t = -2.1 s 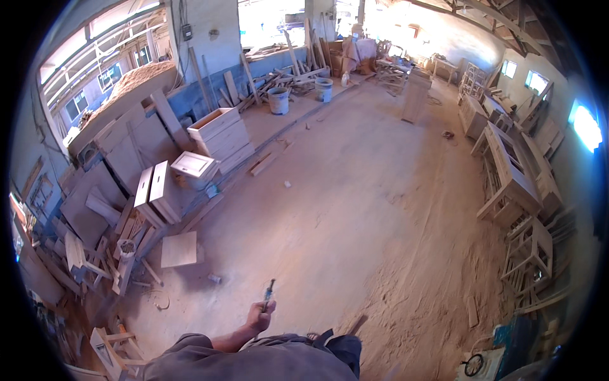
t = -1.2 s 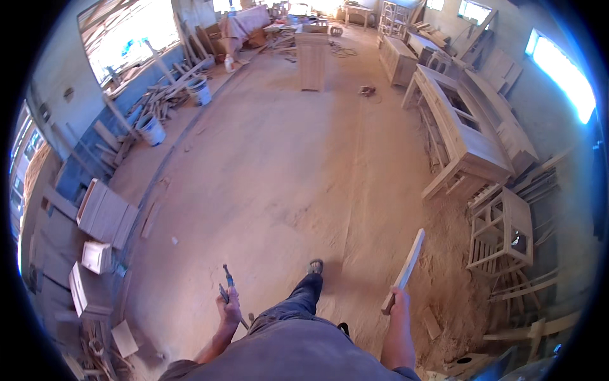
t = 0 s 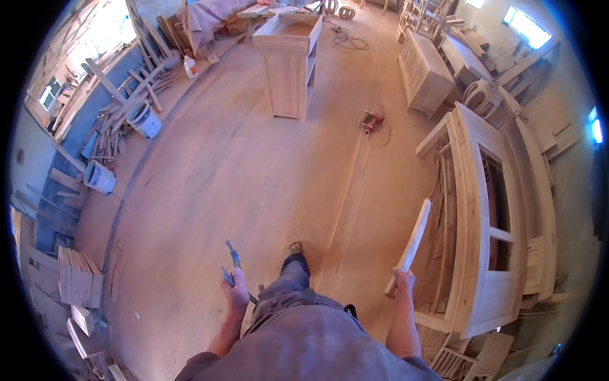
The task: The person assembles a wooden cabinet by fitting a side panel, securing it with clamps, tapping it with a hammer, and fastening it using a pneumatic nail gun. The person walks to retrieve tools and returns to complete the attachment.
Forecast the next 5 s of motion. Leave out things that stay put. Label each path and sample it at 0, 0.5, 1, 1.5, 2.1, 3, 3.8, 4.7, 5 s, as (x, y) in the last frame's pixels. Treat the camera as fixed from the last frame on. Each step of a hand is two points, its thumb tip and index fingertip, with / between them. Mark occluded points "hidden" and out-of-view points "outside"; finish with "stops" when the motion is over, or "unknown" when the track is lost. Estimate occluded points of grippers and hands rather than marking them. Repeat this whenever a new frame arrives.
blue metal bar clamp: (236, 276) (280, 147) (304, 88) (319, 61) (330, 53) (328, 57) (327, 57) (328, 55) (328, 51)
long wooden strip: (410, 248) (370, 113) (323, 45) (308, 40) (309, 37) (308, 37) (309, 36) (309, 33) (308, 38)
left hand: (235, 271)/(239, 285) (283, 142)/(284, 153) (300, 81)/(305, 90) (317, 56)/(321, 67) (324, 48)/(331, 57) (322, 52)/(328, 61) (321, 53)/(328, 61) (323, 50)/(328, 59) (325, 47)/(330, 54)
right hand: (392, 272)/(395, 270) (367, 128)/(364, 132) (321, 50)/(320, 54) (302, 46)/(306, 49) (302, 43)/(304, 46) (302, 42)/(304, 45) (303, 41)/(305, 45) (304, 37)/(307, 41) (312, 43)/(312, 49)

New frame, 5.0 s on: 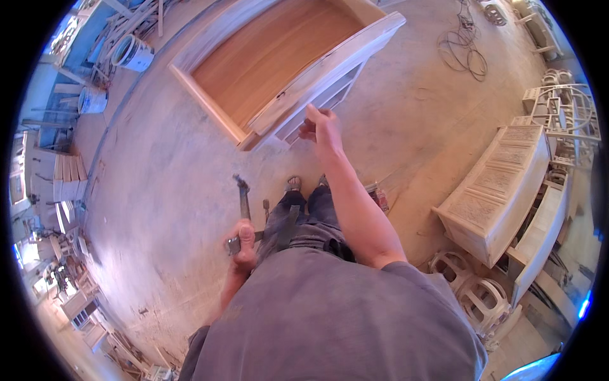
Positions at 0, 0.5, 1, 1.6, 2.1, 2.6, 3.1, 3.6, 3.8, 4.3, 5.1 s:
blue metal bar clamp: (248, 233) (280, 204) (325, 202) (308, 189) (161, 267) (181, 351) (191, 371) (201, 374) (206, 371) (236, 376) outside
thin-framed eyeglasses: hidden hidden hidden hidden hidden hidden hidden outside (215, 378) outside hidden
left hand: (246, 226)/(252, 237) (287, 216)/(287, 229) (355, 202)/(355, 192) (306, 227)/(299, 203) (164, 287)/(161, 274) (176, 349)/(179, 347) (187, 370)/(190, 368) (197, 375)/(202, 373) (201, 371)/(204, 368) (230, 377)/(231, 373) outside
right hand: (303, 111)/(306, 116) (275, 226)/(267, 216) (309, 210)/(304, 208) (288, 238)/(282, 226) (200, 282)/(188, 275) (93, 347)/(92, 342) (110, 377)/(107, 377) outside outside/(212, 380) outside (186, 375)/(186, 375)

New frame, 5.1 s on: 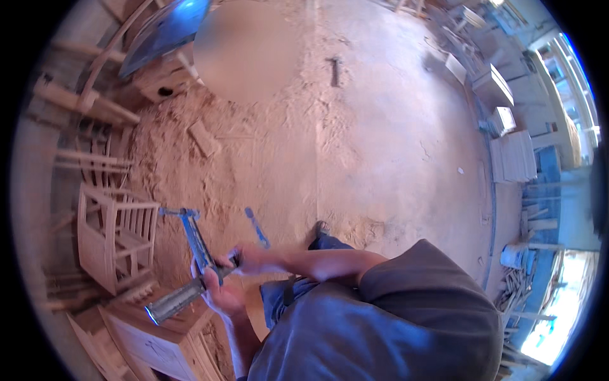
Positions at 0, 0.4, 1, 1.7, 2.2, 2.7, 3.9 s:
blue metal bar clamp: (211, 271) (267, 104) (312, 9) (304, 28) (307, 26) (328, 28) (479, 281)
wooden-handled hammer: (334, 71) (334, 71) (334, 71) (338, 68) (338, 64) (348, 84) (343, 258)
left hand: (204, 264)/(208, 249) (225, 60)/(243, 67) outside/(302, 6) (301, 14)/(299, 20) (306, 16)/(301, 21) (335, 16)/(333, 17) (488, 288)/(484, 278)
right hand: (233, 266)/(232, 264) (289, 129)/(286, 128) (359, 80)/(356, 81) (337, 85)/(336, 86) (334, 78)/(333, 80) (339, 81)/(338, 85) (360, 253)/(356, 253)

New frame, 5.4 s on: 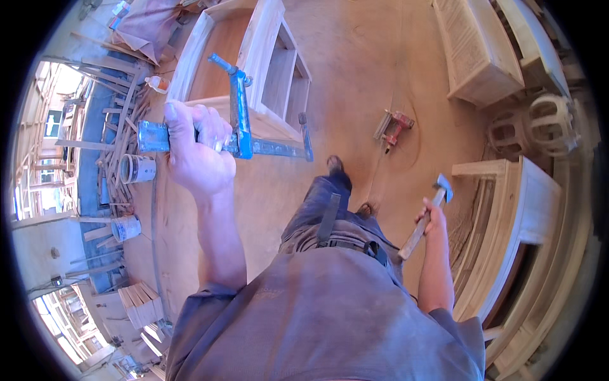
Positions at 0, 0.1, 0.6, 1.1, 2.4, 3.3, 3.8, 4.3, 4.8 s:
blue metal bar clamp: (244, 145) (251, 112) (260, 50) (260, 30) (257, 21) (258, 11) (260, 9) (263, 6) (264, 5)
wooden-handled hammer: (430, 210) (434, 169) (396, 67) (359, 16) (340, 32) (283, 12) outside outside outside
left hand: (168, 107)/(197, 126) (186, 60)/(212, 81) outside/(235, 4) outside outside outside outside stops
right hand: (426, 197)/(428, 205) (428, 161)/(431, 168) (386, 73)/(393, 73) (358, 23)/(361, 23) (354, 33)/(352, 35) (303, 11)/(303, 7) outside stops

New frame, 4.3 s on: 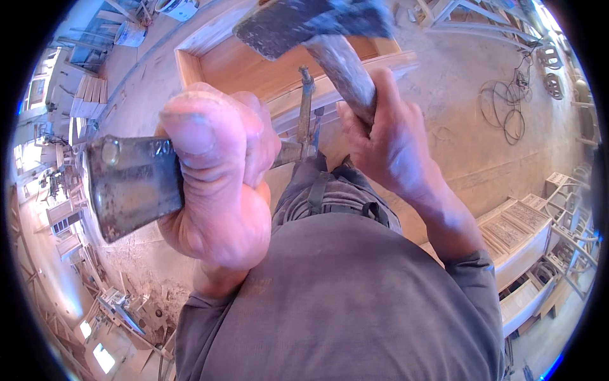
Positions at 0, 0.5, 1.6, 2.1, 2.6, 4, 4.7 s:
blue metal bar clamp: (286, 152) (290, 153) (276, 157) (319, 159) stops
long wooden strip: (322, 86) (322, 86) (322, 86) (322, 86) (322, 86) (322, 86) (285, 97)
wooden-handled hammer: (338, 62) (352, 73) (312, 114) (379, 172) (355, 226) (237, 178) (219, 129)
left hand: (161, 117)/(235, 155) (159, 106)/(235, 144) (161, 134)/(247, 165) (239, 264)/(179, 220) outside (268, 114)/(260, 96) (283, 124)/(293, 103)
right hand: (353, 118)/(361, 105) (364, 120)/(368, 104) (368, 147)/(367, 136) (393, 194)/(397, 188) (368, 225)/(370, 224) (246, 193)/(250, 192) (229, 155)/(233, 153)

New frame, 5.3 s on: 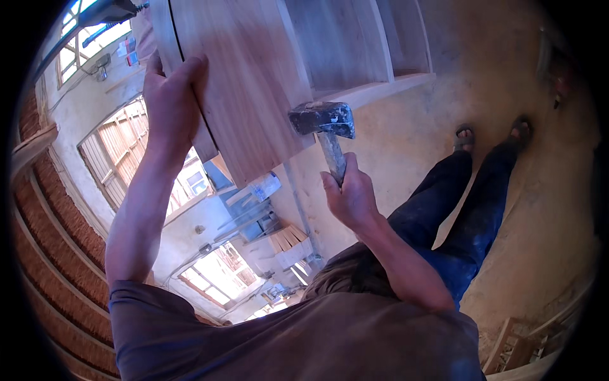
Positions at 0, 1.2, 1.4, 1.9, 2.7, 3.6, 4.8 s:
long wooden strip: (175, 59) (185, 39) (185, 33) outside (206, 16) (182, 39) (146, 88)
wooden-handled hammer: (331, 152) (474, 28) (474, 28) (474, 28) (474, 28) (474, 28) outside
left hand: (198, 55)/(189, 37) (206, 53)/(183, 41) (210, 52)/(184, 40) (212, 62)/(188, 50) (239, 129)/(242, 124) (205, 146)/(182, 145) (290, 164)/(274, 193)
right hand: (323, 175)/(337, 165) (279, 125)/(293, 79) (286, 148)/(307, 109) (339, 49)/(343, 41) outside (477, 37)/(477, 33) outside

